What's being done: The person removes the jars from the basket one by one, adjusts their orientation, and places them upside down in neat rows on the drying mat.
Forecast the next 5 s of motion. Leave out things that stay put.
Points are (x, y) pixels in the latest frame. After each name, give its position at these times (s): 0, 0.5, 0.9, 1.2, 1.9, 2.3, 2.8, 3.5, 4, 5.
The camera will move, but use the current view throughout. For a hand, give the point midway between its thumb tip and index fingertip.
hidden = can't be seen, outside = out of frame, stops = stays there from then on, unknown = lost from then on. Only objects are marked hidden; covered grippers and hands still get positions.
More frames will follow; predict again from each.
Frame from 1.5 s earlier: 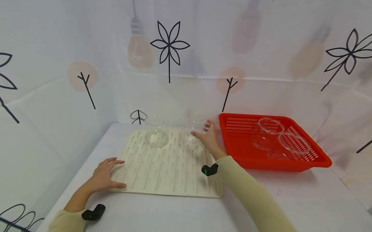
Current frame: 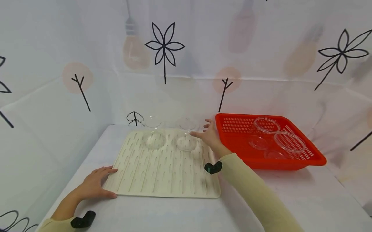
clear plastic jar: (263, 133) (263, 133) (263, 133) (263, 133) (263, 133) (263, 133) (263, 132) (249, 133) (245, 132) (238, 131)
right hand: (203, 126) (215, 121) (230, 117) (240, 115) (259, 115) (267, 114) (275, 115) (269, 121) unknown

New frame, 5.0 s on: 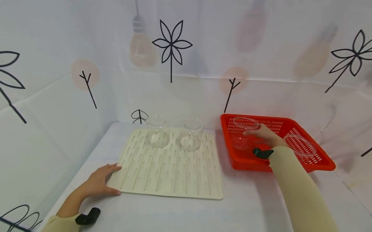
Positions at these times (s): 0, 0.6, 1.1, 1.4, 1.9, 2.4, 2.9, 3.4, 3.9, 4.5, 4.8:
clear plastic jar: (244, 133) (247, 127) (247, 125) (246, 125) (241, 127) (235, 130) (227, 133) (221, 138) (212, 141) (206, 142) (205, 143)
right hand: (254, 129) (258, 123) (257, 119) (256, 119) (251, 120) (244, 123) (237, 128) (227, 134) (218, 138) (210, 143) (209, 144)

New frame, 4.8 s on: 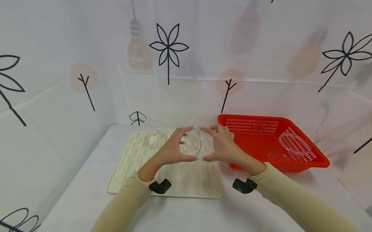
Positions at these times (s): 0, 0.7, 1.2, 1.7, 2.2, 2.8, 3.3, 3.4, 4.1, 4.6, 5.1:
clear plastic jar: (203, 142) (202, 141) (203, 139) (203, 137) (202, 136) (201, 136) (199, 138) (199, 138) (194, 137) (186, 136) (177, 138)
left hand: (201, 143) (194, 144) (191, 141) (191, 140) (192, 142) (193, 147) (193, 150) (192, 149) (173, 155) (157, 161) (142, 169)
right hand: (206, 144) (215, 138) (219, 140) (213, 149) (214, 146) (214, 139) (212, 139) (212, 138) (205, 135) (197, 135) (188, 138)

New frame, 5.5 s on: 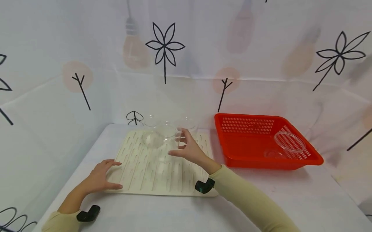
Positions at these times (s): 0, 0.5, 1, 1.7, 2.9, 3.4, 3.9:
clear plastic jar: (165, 143) (155, 152) (148, 161) stops
left hand: (126, 176) (122, 182) stops
right hand: (177, 141) (166, 147) (160, 156) (172, 148) (222, 130) (240, 124) (263, 119)

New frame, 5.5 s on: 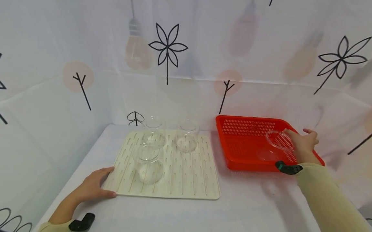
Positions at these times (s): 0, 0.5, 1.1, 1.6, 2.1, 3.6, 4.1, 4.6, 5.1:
clear plastic jar: hidden (249, 137) (249, 137) (248, 135) (247, 132) (242, 130) (238, 131) (230, 133) (222, 135)
left hand: (120, 183) (119, 182) (120, 182) (120, 182) (119, 182) (125, 170) (140, 156) (160, 144) (183, 140)

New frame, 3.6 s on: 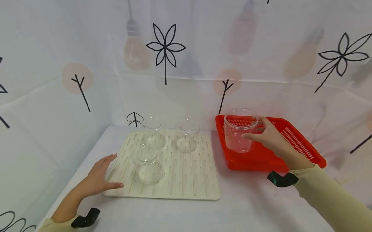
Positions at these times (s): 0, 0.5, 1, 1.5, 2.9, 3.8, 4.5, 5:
clear plastic jar: (241, 130) (237, 131) (229, 133) (220, 135) (208, 140) (207, 137) stops
left hand: (125, 171) (139, 157) (159, 145) (181, 141) (206, 140) (196, 139) stops
right hand: (254, 126) (250, 126) (239, 126) (229, 130) (212, 142) (228, 135) (218, 146) (220, 144)

